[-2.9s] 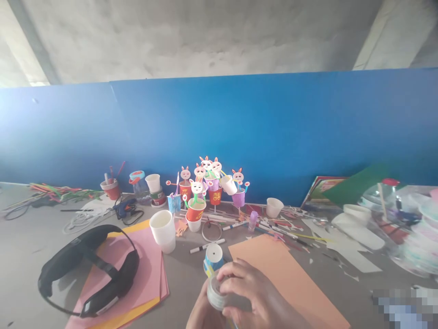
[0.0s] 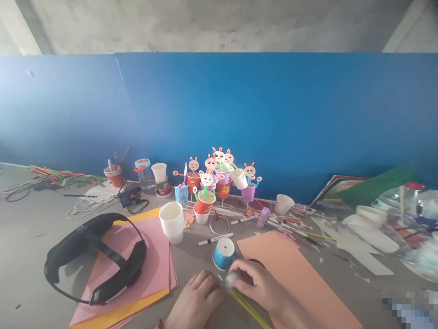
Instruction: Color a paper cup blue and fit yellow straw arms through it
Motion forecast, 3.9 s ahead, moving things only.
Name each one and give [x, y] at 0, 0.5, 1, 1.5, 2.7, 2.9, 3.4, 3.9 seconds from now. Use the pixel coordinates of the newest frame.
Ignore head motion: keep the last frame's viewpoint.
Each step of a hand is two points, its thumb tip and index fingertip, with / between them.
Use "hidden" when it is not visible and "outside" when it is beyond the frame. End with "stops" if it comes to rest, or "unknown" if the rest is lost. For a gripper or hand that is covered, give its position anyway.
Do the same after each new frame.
bundle of yellow and blue straws: [245, 304] [249, 310] [250, 311] [248, 309] [248, 309] [248, 309] [249, 312] [250, 313]
roll of clear tape: [233, 279] [232, 282] [233, 282] [233, 280] [239, 270] [239, 270] [238, 274] [236, 275]
left hand: [215, 304]/[226, 298] outside/[238, 291] outside/[239, 291] [228, 320]/[239, 293] [228, 319]/[239, 292] [228, 321]/[239, 293] stops
right hand: [235, 284]/[232, 282] [234, 282]/[232, 282] [234, 284]/[233, 284] [234, 279]/[234, 281] [241, 271]/[239, 272] [239, 275]/[239, 274] [238, 278]/[237, 274] [237, 278]/[235, 270]

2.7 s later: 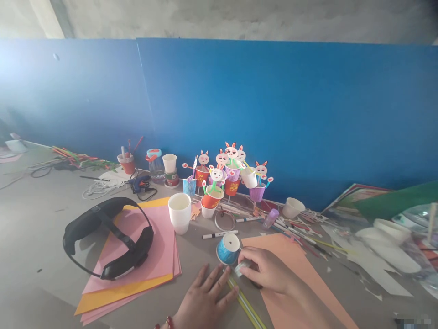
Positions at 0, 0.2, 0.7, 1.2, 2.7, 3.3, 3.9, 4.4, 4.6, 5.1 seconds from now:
bundle of yellow and blue straws: [247, 305] [247, 305] [249, 309] [249, 310] [247, 308] [242, 300] [232, 308] [230, 314] [229, 316] [228, 320]
roll of clear tape: [242, 268] [242, 268] [240, 271] [238, 271] [238, 272] [245, 268] [237, 275] [225, 283] [221, 285] [219, 284]
left hand: [227, 312]/[239, 289] [226, 314]/[239, 289] [226, 316]/[238, 288] [226, 315]/[238, 289] [223, 309]/[238, 290] [227, 286]/[223, 267] [223, 295]/[231, 275] [215, 296]/[222, 281] [219, 295]/[221, 282] [219, 298]/[220, 278]
right hand: [244, 269]/[242, 270] [241, 272]/[241, 272] [240, 275]/[239, 270] [239, 274]/[237, 267] [238, 277]/[237, 271] [240, 271]/[245, 275] [232, 279]/[233, 280] [223, 289]/[218, 282] [218, 293]/[214, 284] [217, 295]/[215, 284]

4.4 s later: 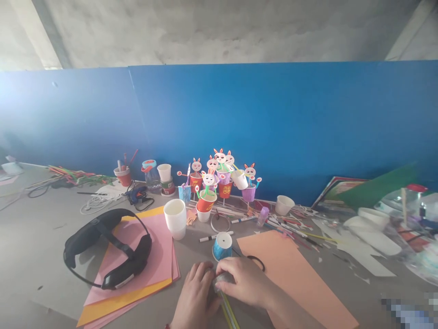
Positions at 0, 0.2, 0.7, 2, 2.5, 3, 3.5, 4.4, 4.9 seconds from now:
roll of clear tape: [222, 281] [218, 283] [216, 283] [221, 284] [222, 283] [228, 277] [226, 279] [230, 274] [230, 271]
left hand: [214, 296]/[220, 280] [218, 294]/[219, 282] [218, 297]/[218, 278] [207, 307]/[228, 300] [214, 310]/[229, 299] [208, 309]/[229, 300] [208, 298]/[229, 290] [216, 310]/[232, 296] [214, 304]/[223, 286]
right hand: [220, 286]/[216, 280] [215, 291]/[212, 282] [215, 293]/[212, 283] [219, 293]/[220, 284] [221, 290]/[223, 282] [229, 286]/[227, 280] [228, 287]/[225, 280] [231, 279]/[231, 281] [232, 276]/[231, 275]

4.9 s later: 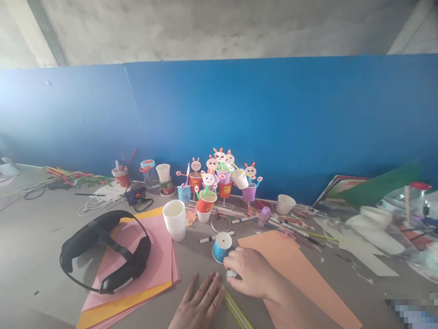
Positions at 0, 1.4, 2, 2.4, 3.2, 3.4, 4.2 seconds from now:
bundle of yellow and blue straws: [235, 309] [230, 292] [230, 288] [235, 291] [243, 291] [248, 293] [248, 287]
roll of clear tape: [231, 273] [242, 275] [245, 274] [248, 270] [256, 273] [259, 273] [260, 272]
black-handled scissors: hidden hidden [252, 268] [256, 266] [280, 259] [277, 264] [269, 265]
left hand: [215, 306]/[224, 288] [227, 276]/[228, 275] [231, 268]/[224, 275] [236, 272]/[226, 276] [244, 272]/[235, 277] [249, 274]/[240, 279] [252, 269]/[244, 277]
right hand: [233, 278]/[232, 277] [245, 277]/[245, 279] [259, 267]/[256, 271] [257, 269]/[258, 271] [271, 264]/[265, 266] [262, 276]/[261, 262] [259, 284]/[266, 274]

